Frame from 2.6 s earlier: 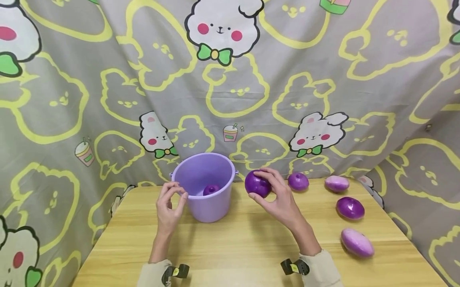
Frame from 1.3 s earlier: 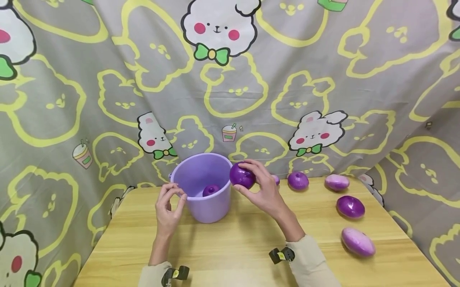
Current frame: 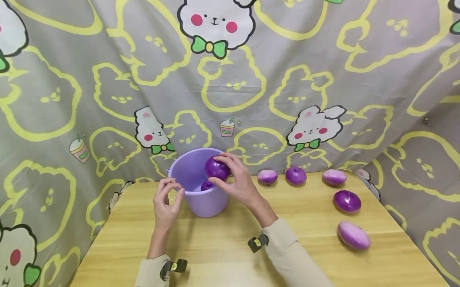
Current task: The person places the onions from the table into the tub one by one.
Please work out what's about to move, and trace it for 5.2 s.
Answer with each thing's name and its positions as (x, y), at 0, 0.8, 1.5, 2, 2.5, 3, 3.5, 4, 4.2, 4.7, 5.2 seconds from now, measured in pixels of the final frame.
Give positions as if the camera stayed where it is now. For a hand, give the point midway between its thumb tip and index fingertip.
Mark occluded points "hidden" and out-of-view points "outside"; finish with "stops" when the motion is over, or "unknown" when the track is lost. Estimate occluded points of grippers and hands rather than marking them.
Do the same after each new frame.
dark purple onion: (217, 169) (205, 179) (194, 188) stops
right hand: (212, 170) (210, 172) (209, 176) (213, 177) (222, 180) (233, 184) (248, 186) (263, 189) (268, 190) (279, 193) (290, 194)

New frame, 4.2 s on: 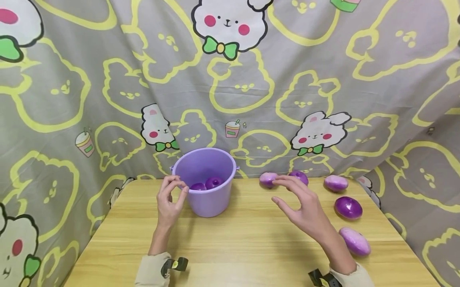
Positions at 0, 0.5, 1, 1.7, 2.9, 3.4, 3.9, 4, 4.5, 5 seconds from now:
right hand: (274, 193) (285, 196) (296, 197) (310, 205) (328, 219) (334, 227) (339, 233) (339, 234) (341, 238) (340, 238)

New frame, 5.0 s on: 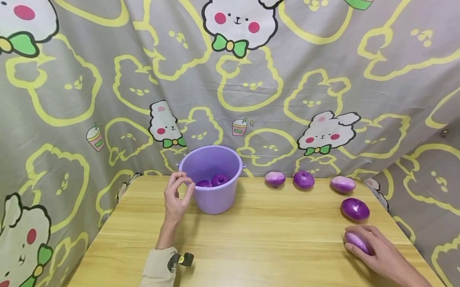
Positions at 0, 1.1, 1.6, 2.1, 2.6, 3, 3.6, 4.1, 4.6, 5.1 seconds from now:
pale purple and white onion: (359, 242) (360, 233) (359, 228) (355, 221) (351, 216) (348, 215) (343, 209) (335, 205) (331, 203) (327, 199)
right hand: (347, 239) (349, 231) (347, 225) (344, 218) (338, 213) (334, 212) (329, 207) (323, 203) (318, 199) (313, 196)

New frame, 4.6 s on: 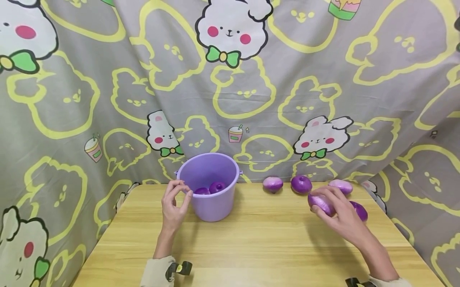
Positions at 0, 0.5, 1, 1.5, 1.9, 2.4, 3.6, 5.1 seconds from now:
pale purple and white onion: (321, 204) (317, 201) (312, 199) (306, 197) (302, 195) (297, 193) (283, 190) (262, 181)
right hand: (313, 202) (309, 199) (305, 198) (300, 195) (296, 194) (291, 192) (277, 190) (255, 181)

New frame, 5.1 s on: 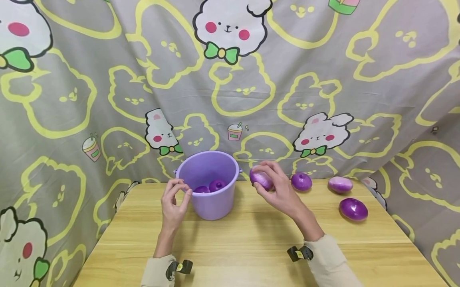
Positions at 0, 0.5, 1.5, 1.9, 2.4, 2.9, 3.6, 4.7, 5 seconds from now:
pale purple and white onion: (262, 179) (253, 175) (236, 171) (229, 171) (221, 173) (219, 175) hidden hidden hidden
right hand: (255, 180) (246, 175) (229, 171) (221, 172) (212, 175) (210, 178) (211, 180) (222, 183) (230, 185)

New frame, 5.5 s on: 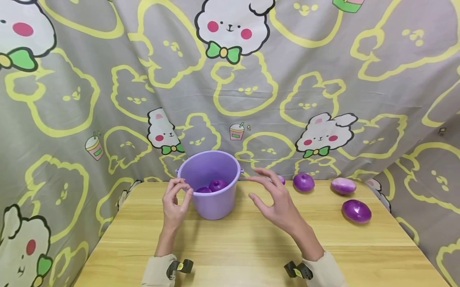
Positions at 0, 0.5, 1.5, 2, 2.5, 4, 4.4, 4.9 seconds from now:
right hand: (250, 189) (263, 189) (289, 180) (304, 177) (320, 176) (352, 186) (357, 190) (356, 197)

